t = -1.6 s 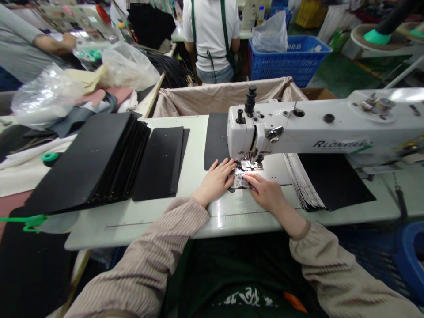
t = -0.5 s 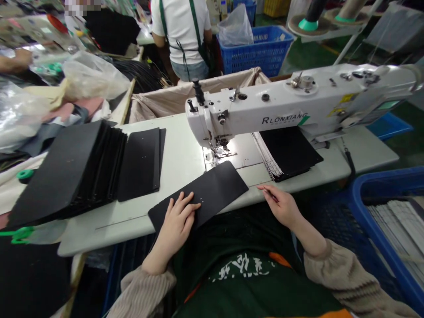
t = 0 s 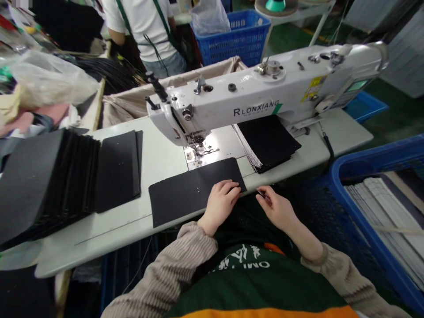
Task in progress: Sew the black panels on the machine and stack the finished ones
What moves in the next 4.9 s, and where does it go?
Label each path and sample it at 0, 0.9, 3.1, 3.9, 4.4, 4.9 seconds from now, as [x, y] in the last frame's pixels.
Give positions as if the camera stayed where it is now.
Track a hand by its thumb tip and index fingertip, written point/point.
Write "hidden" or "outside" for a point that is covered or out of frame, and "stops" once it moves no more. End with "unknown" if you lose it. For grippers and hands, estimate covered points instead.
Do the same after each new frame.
black panel: [196, 192] [196, 189] [10, 189] stops
black panel: [268, 139] [268, 139] hidden [189, 225] [198, 201] [197, 198]
thread snips: [263, 195] [249, 188] hidden [193, 173] [205, 172] [205, 173]
left hand: [240, 194]/[243, 191] [236, 201]/[236, 201] [42, 217]/[19, 206] [186, 204]/[191, 191] [195, 180]/[194, 163] [196, 178]/[195, 161]
right hand: [259, 197]/[258, 191] [250, 192]/[252, 195] unknown

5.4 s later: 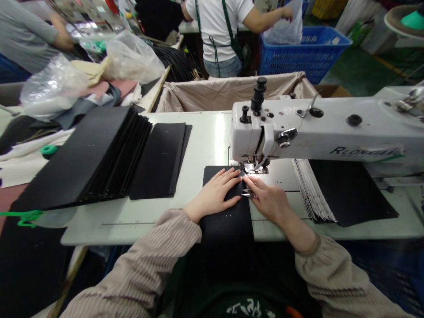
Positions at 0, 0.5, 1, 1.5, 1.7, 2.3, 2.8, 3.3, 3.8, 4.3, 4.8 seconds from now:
black panel: [228, 216] [226, 211] [225, 198] [225, 182] [225, 175] [223, 159] [222, 147] [221, 139] [222, 140] [222, 140] [203, 197]
left hand: [239, 198]/[244, 179] [237, 195]/[244, 183] [236, 193]/[244, 185] [236, 193]/[243, 184] [235, 193]/[243, 184] [232, 191]/[242, 183] [233, 186]/[240, 178] [236, 182]/[240, 170] [236, 182]/[240, 168] [234, 177]/[235, 162] [219, 199]/[214, 185]
right hand: [253, 194]/[245, 177] [253, 193]/[244, 179] [253, 194]/[245, 180] [253, 194]/[245, 180] [254, 194]/[245, 181] [255, 194]/[245, 180] [256, 194]/[245, 180] [256, 194]/[246, 180] [256, 194]/[246, 181] [255, 193]/[246, 181] [259, 197]/[249, 184]

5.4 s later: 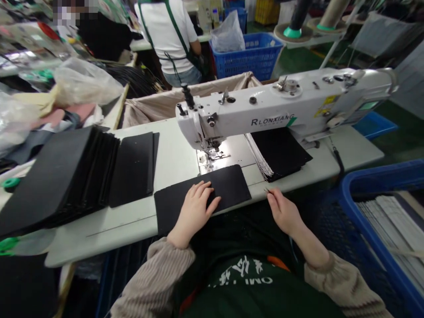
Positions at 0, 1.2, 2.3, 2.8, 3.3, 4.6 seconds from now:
black panel: [202, 197] [206, 194] [188, 220] [44, 163] [42, 175] [42, 175]
black panel: [281, 152] [281, 152] [281, 152] [281, 152] [281, 150] [230, 196]
thread snips: [269, 193] [257, 198] hidden [272, 175] [281, 180] [225, 249]
left hand: [220, 201]/[218, 191] [201, 224]/[200, 210] [94, 226]/[109, 217] [17, 203]/[33, 186] [76, 196]/[70, 187] [238, 191]/[243, 176]
right hand: [268, 197]/[266, 197] [253, 203]/[252, 192] unknown

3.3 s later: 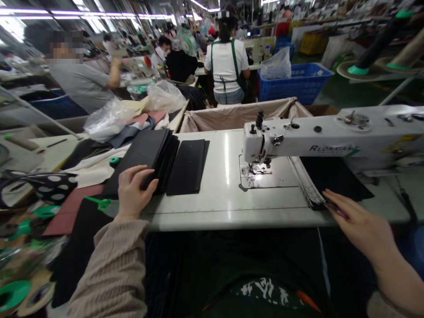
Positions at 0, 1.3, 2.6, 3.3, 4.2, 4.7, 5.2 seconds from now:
black panel: [335, 178] [277, 211] [243, 208] [241, 207] [238, 192] [237, 178] [236, 167]
thread snips: [335, 209] [272, 263] [256, 188] stops
left hand: [160, 179]/[157, 172] [287, 209]/[293, 195] [252, 191]/[253, 176] [251, 189]/[253, 176] [249, 187]/[253, 179] [248, 187]/[253, 181] [245, 186]/[252, 180]
right hand: [333, 208]/[326, 193] [271, 267]/[264, 261] [259, 188]/[253, 178] stops

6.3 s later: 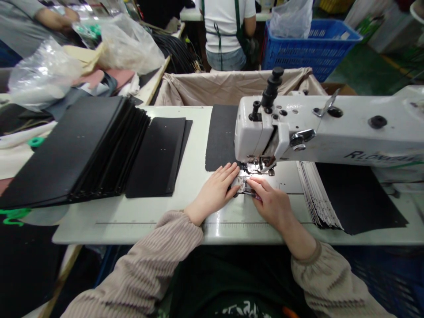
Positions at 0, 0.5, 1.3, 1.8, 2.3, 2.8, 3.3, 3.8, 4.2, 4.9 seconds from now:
black panel: [223, 139] [222, 139] [205, 184] [225, 213] [235, 215] [237, 216] [236, 213] [232, 257] [230, 255] [41, 120]
thread snips: [250, 193] [250, 192] [251, 193] [315, 239] [331, 259] [300, 250] [305, 248] [331, 242] [317, 234] hidden
left hand: [239, 187]/[241, 169] [239, 185]/[239, 165] [221, 192]/[213, 177] [240, 229]/[242, 216] [301, 250]/[301, 248] [300, 255]/[299, 255] [207, 257]/[211, 237] [153, 244]/[157, 225] [142, 253]/[154, 232] outside/[29, 166]
right hand: [256, 195]/[248, 180] [256, 195]/[248, 180] [259, 198]/[251, 185] [310, 237]/[306, 237] [324, 260]/[321, 256] [303, 256]/[304, 260] [301, 253]/[298, 236] [314, 247]/[308, 238] [299, 239]/[296, 229] unknown

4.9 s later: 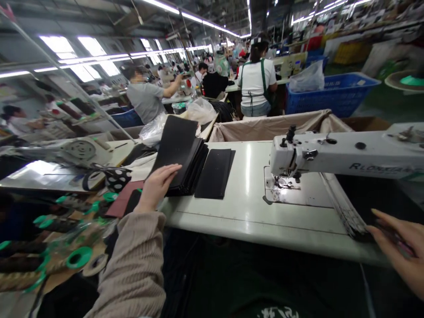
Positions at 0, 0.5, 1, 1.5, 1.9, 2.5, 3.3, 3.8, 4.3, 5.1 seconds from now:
black panel: [175, 150] [176, 163] stops
black panel: [378, 199] [333, 215] [289, 231] [257, 234] [268, 222] [265, 219] [264, 218] [262, 210] [262, 196] [261, 176]
thread snips: hidden hidden [287, 266] [282, 198] stops
left hand: [175, 174]/[180, 167] [217, 189]/[218, 175] [300, 237]/[314, 222] [265, 208]/[269, 195] [275, 202]/[278, 188] [274, 202]/[278, 188] [273, 200]/[278, 189] [272, 198]/[278, 191] stops

